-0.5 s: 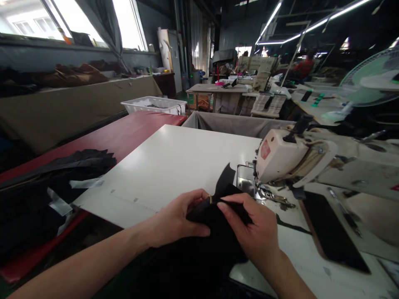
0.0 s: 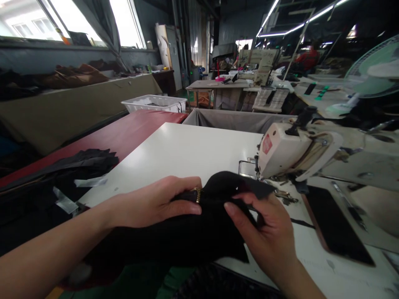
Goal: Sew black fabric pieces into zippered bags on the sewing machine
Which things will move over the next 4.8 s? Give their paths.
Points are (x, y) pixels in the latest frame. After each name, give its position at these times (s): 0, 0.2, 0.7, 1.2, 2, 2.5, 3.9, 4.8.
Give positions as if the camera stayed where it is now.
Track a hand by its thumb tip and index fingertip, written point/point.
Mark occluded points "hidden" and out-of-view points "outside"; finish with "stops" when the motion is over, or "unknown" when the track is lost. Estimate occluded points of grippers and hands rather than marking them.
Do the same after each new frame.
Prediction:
black zippered fabric bag piece: (187, 234) (181, 226) (208, 225) (169, 261) (201, 232) (205, 233) (202, 238) (201, 239)
left hand: (201, 207)/(192, 206) (198, 216)/(194, 214) (212, 192)/(226, 187) unknown
right hand: (229, 203)/(228, 201) (224, 208)/(232, 219) (226, 207)/(230, 211) (221, 248)/(219, 230) (238, 208)/(237, 212) (237, 207)/(234, 207) (233, 208)/(234, 216) (230, 211)/(232, 206)

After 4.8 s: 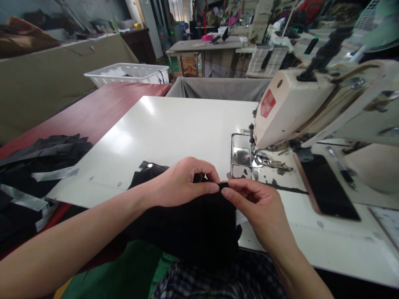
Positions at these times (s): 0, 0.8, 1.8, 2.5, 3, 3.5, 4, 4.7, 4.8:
black zippered fabric bag piece: (187, 226) (190, 225) (184, 236) (189, 231) (193, 232) (191, 233) (188, 236) (182, 234) (181, 234)
left hand: (219, 187)/(217, 189) (219, 187)/(213, 190) (212, 207)/(203, 208) (221, 188)/(215, 192) (224, 187)/(219, 190) (227, 191)/(221, 193) (227, 191)/(221, 193) (225, 193)/(221, 191) (223, 191)/(218, 193)
right hand: (221, 191)/(224, 185) (241, 184)/(239, 170) (231, 210)/(215, 200) (235, 203)/(237, 200) (230, 213)/(225, 190) (243, 190)/(230, 190) (244, 204)/(228, 203) (234, 202)/(233, 188) (232, 201)/(231, 187)

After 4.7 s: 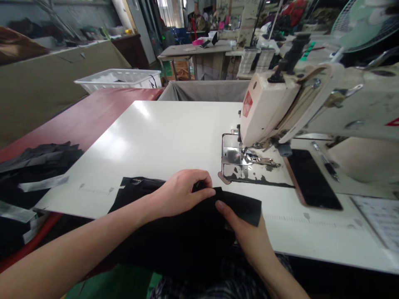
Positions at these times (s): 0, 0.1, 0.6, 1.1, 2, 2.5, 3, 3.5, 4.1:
black zippered fabric bag piece: (171, 234) (170, 234) (193, 194) (203, 199) (199, 200) (198, 193) (203, 185) (200, 187) (200, 188)
left hand: (214, 192)/(210, 190) (212, 190)/(207, 192) (235, 176)/(232, 178) (244, 182)/(242, 185) (242, 182)/(240, 185) (239, 173)/(238, 173) (237, 167)/(237, 168) stops
right hand: (221, 199)/(222, 186) (219, 198)/(220, 186) (262, 188)/(258, 182) (245, 188)/(243, 183) (245, 182)/(243, 190) (243, 172)/(243, 180) (248, 186)/(241, 172) (247, 188)/(241, 173) (246, 189)/(240, 171)

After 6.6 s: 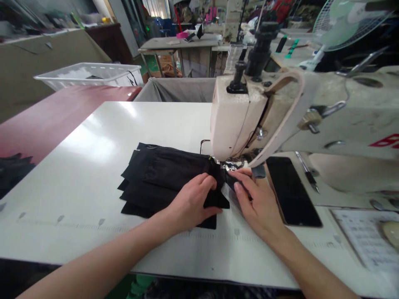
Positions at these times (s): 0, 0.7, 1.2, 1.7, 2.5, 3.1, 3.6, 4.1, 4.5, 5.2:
left hand: (220, 215)/(215, 198) (208, 194)/(205, 192) (218, 170)/(211, 166) (218, 194)/(219, 194) (219, 202)/(221, 201) (220, 208)/(219, 206) (211, 199)/(217, 205) (212, 204)/(219, 208) (220, 207)/(222, 207) (215, 204)/(222, 208)
right hand: (239, 185)/(230, 174) (233, 202)/(232, 190) (214, 197)/(217, 195) (215, 201)/(213, 201) (214, 202)/(212, 204) (221, 216)/(215, 207) (243, 206)/(233, 197) (226, 190)/(223, 185) (226, 197)/(220, 183) (224, 196)/(219, 184)

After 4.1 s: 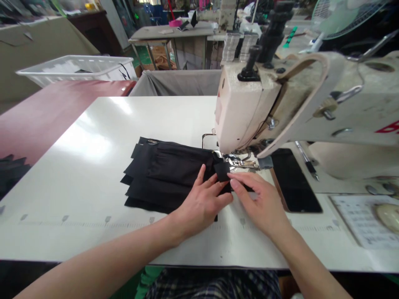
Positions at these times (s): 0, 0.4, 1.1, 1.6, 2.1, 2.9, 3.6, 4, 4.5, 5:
left hand: (217, 195)/(224, 199) (226, 197)/(227, 197) (220, 194)/(227, 198) (219, 193)/(226, 197) (218, 189)/(225, 195) (220, 190)/(224, 196) (220, 188)/(224, 195) (219, 197)/(222, 203) (219, 191)/(221, 197) (219, 189)/(222, 194)
right hand: (232, 181)/(227, 176) (231, 188)/(224, 174) (228, 187)/(223, 176) (229, 186)/(222, 175) (230, 185)/(222, 173) (230, 185)/(221, 173) (229, 187)/(220, 173) (228, 191)/(220, 179) (226, 187)/(219, 176) (227, 185)/(220, 173)

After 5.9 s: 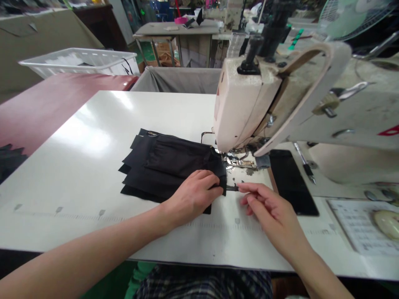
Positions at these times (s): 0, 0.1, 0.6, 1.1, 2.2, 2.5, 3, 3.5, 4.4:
black zippered fabric bag piece: (170, 169) (169, 169) (171, 166) (172, 159) (180, 212) (171, 209) (167, 202) (173, 210) (176, 206)
left hand: (220, 193)/(221, 193) (220, 194)/(221, 193) (219, 200)/(220, 193) (217, 189)/(221, 183) (191, 195)/(192, 164) (220, 213)/(212, 195) (217, 203)/(205, 194) (200, 182)/(191, 189) (219, 180)/(224, 184)
right hand: (249, 195)/(239, 187) (249, 201)/(240, 195) (230, 211)/(222, 192) (230, 194)/(222, 182) (250, 197)/(233, 184) (222, 215)/(212, 196) (220, 188)/(218, 184) (222, 181)/(224, 184) (223, 175)/(225, 185)

